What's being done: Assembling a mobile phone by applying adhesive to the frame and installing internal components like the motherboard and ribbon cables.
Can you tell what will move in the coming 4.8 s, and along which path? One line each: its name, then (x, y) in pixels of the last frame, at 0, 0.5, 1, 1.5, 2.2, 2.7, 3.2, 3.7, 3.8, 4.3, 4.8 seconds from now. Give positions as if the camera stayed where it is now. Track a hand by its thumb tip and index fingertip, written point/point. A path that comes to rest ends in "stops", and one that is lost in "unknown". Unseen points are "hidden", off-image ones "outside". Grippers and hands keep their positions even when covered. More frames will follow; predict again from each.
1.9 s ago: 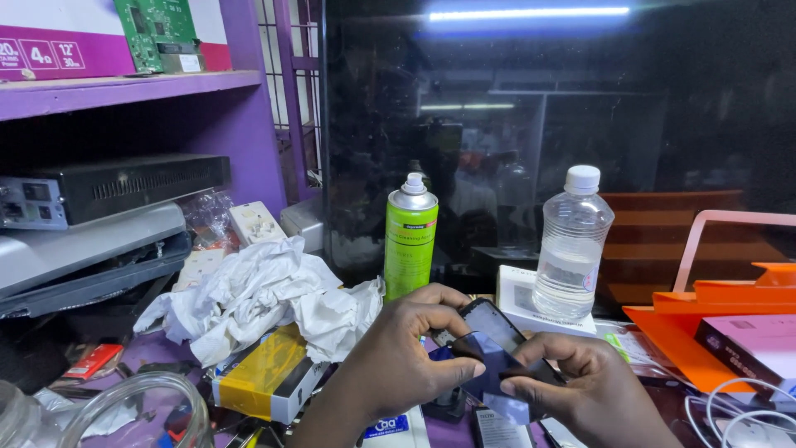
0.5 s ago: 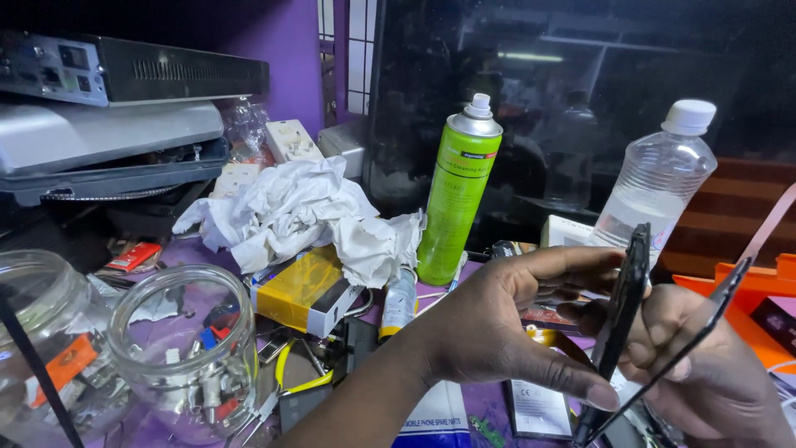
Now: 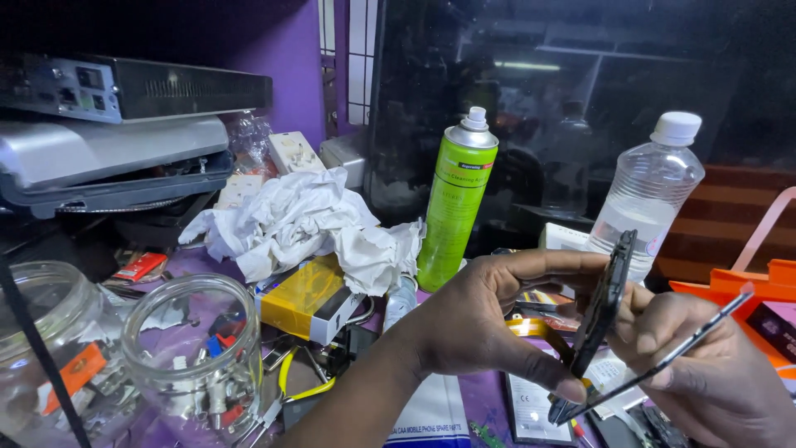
phone body with green motherboard: (597, 321) (593, 331) (581, 314) (580, 314) (559, 315) (540, 295) (540, 294) (540, 299) (539, 297) (567, 319) (563, 320)
black phone screen: (659, 361) (631, 310) (598, 309) (592, 308) (565, 313) (544, 292) (544, 292) (543, 297) (542, 293) (567, 317) (563, 320)
left hand: (572, 393)/(607, 267) (561, 406)/(612, 279) (551, 385)/(591, 271) (573, 373)/(619, 292) (560, 305)/(565, 279) (534, 268)/(541, 257) (534, 268)/(541, 264) (544, 291)/(526, 247) (543, 296)/(522, 238) (581, 367)/(595, 267) (564, 282)/(566, 277)
right hand: (641, 366)/(641, 343) (624, 356)/(616, 332) (600, 350)/(616, 328) (586, 347)/(605, 313) (575, 296)/(596, 303) (604, 387)/(587, 341) (612, 415)/(592, 340) (605, 402)/(584, 336) (596, 395)/(582, 341) (593, 340)/(572, 341) (598, 333)/(592, 330)

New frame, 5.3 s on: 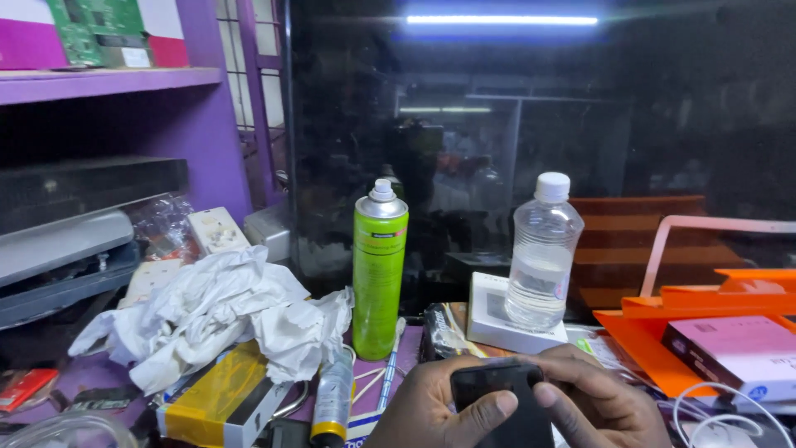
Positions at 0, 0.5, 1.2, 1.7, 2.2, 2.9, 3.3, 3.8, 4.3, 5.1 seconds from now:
phone body with green motherboard: (504, 413) (514, 422) (513, 415) (519, 412) (521, 419) (534, 393) (529, 393) (540, 382) (538, 378) (520, 336)
black phone screen: (504, 413) (514, 422) (513, 415) (519, 412) (521, 419) (534, 393) (529, 393) (540, 382) (538, 378) (520, 336)
left hand: (515, 396)/(532, 366) (524, 403)/(529, 370) (505, 379)/(517, 386) (494, 371)/(461, 413) (508, 392)/(482, 415) (504, 389)/(496, 385) (502, 387)/(501, 379) (488, 377)/(486, 380) (489, 374)/(492, 361) (454, 334)/(460, 329)
right hand: (540, 396)/(523, 361) (548, 393)/(541, 390) (538, 390)/(534, 362) (552, 367)/(540, 360) (526, 375)/(514, 362) (591, 337)/(577, 323) (579, 344)/(575, 327) (601, 327)/(590, 318) (601, 326)/(590, 319) (612, 352)/(594, 366)

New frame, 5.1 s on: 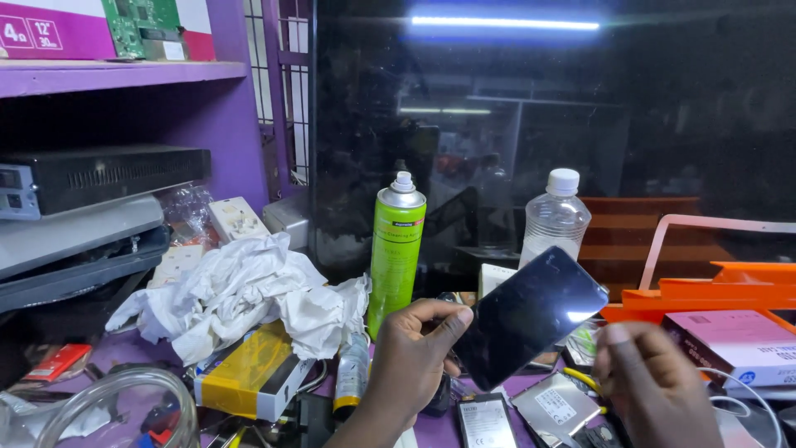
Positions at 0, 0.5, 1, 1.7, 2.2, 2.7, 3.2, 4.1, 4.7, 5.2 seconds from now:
phone body with green motherboard: (529, 317) (524, 314) (515, 316) (508, 312) (474, 326) (456, 339) (466, 339) (490, 345) (493, 347) (496, 354)
black phone screen: (529, 317) (524, 314) (515, 316) (508, 312) (474, 322) hidden hidden hidden hidden hidden
left hand: (469, 314)/(473, 311) (472, 315)/(477, 318) (494, 338)/(476, 333) (490, 336)/(469, 334) (490, 327)/(442, 287) (445, 324)/(452, 315) (439, 302)/(507, 310) (511, 358)/(495, 319) (507, 357)/(503, 329) (508, 351)/(505, 320)
right hand: (612, 334)/(596, 347) (530, 352)/(530, 389) (528, 351)/(536, 391) (518, 356)/(531, 396) (486, 379)/(512, 398) (487, 410)/(486, 402) (501, 341)/(517, 381) (536, 332)/(529, 301) (519, 344)/(513, 338) (518, 347)/(511, 341)

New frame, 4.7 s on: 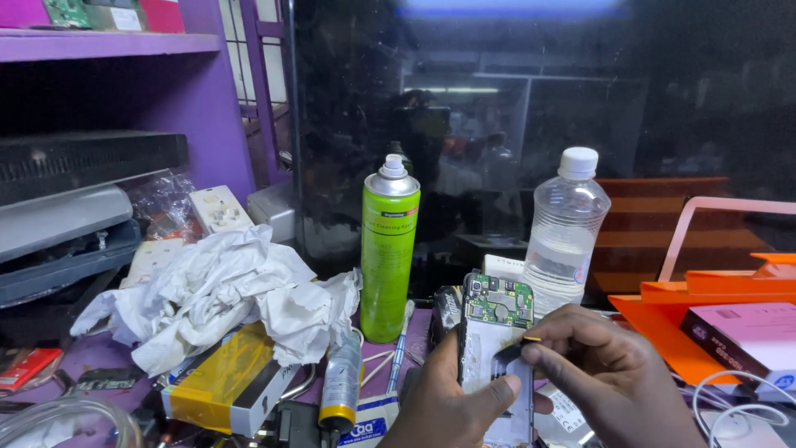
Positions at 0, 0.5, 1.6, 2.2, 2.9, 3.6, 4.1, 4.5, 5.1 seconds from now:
phone body with green motherboard: (496, 361) (499, 368) (501, 375) (501, 379) (500, 381) (499, 379) (500, 378) (504, 374) (501, 371)
left hand: (512, 376)/(508, 337) (514, 368)/(510, 327) (505, 363)/(513, 329) (504, 357)/(508, 324) (507, 359)/(513, 324) (503, 360)/(514, 329) (506, 361)/(513, 325) (514, 363)/(515, 329) (509, 359)/(512, 324)
right hand: (526, 354)/(519, 347) (525, 358)/(517, 351) (526, 359)/(523, 357) (526, 364)/(521, 360) (525, 364)/(523, 363) (524, 368)/(522, 351) (535, 351)/(534, 346) (540, 352)/(538, 344) (533, 359)/(526, 340)

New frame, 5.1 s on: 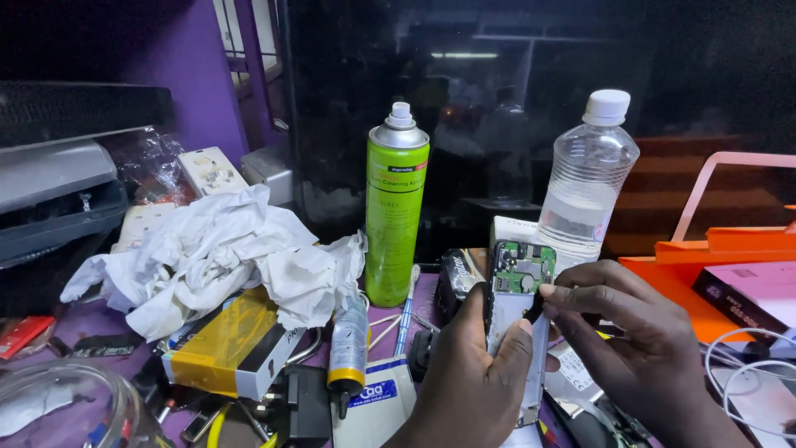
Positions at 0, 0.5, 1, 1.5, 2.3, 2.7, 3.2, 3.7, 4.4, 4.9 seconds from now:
phone body with green motherboard: (516, 329) (498, 325) (508, 318) (518, 324) (529, 336) (515, 344) (512, 343) (518, 340) (524, 330) (527, 333)
left hand: (525, 315)/(527, 282) (506, 308)/(502, 279) (521, 304)/(516, 265) (532, 319)/(522, 278) (554, 330)/(547, 286) (536, 318)/(528, 303) (535, 322)/(534, 308) (550, 324)/(544, 298) (540, 327)/(534, 301) (550, 331)/(537, 305)
right hand: (549, 315)/(542, 297) (527, 319)/(513, 289) (546, 297)/(538, 266) (550, 297)/(540, 293) (565, 308)/(564, 305) (545, 315)/(557, 316) (546, 317)/(553, 313) (551, 316)/(548, 315) (552, 319)/(532, 294) (555, 322)/(534, 300)

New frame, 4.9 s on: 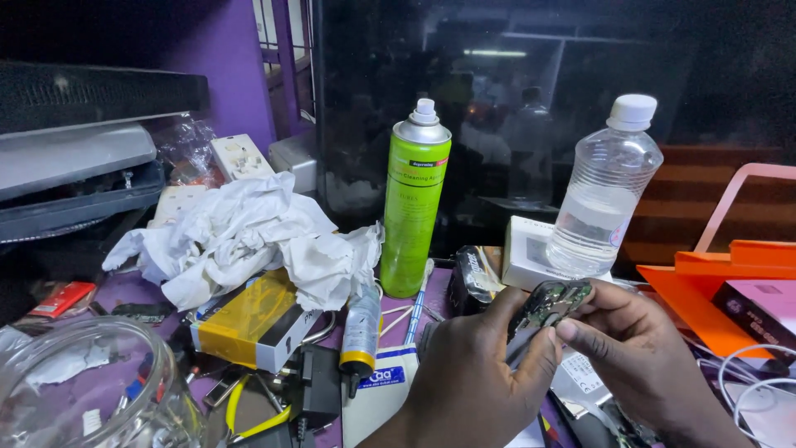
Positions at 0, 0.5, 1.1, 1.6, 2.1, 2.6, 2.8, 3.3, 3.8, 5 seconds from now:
phone body with green motherboard: (532, 336) (541, 335) (518, 336) (503, 343) (501, 342) (509, 342) (507, 342) (511, 345) stops
left hand: (555, 335)/(544, 309) (553, 339)/(551, 297) (551, 324)/(545, 325) (542, 323)/(526, 319) (534, 322)/(529, 303) (532, 324)/(537, 313) (529, 336)/(529, 310) (528, 339)/(528, 301) (541, 354)/(537, 304) (536, 331)/(529, 306)
right hand: (562, 327)/(543, 304) (570, 328)/(554, 314) (551, 326)/(555, 320) (538, 325)/(538, 324) (536, 326)/(533, 320) (543, 304)/(540, 309) (542, 304)/(535, 308) (535, 304)/(543, 317) (541, 301)/(545, 311) (539, 305)/(548, 317)

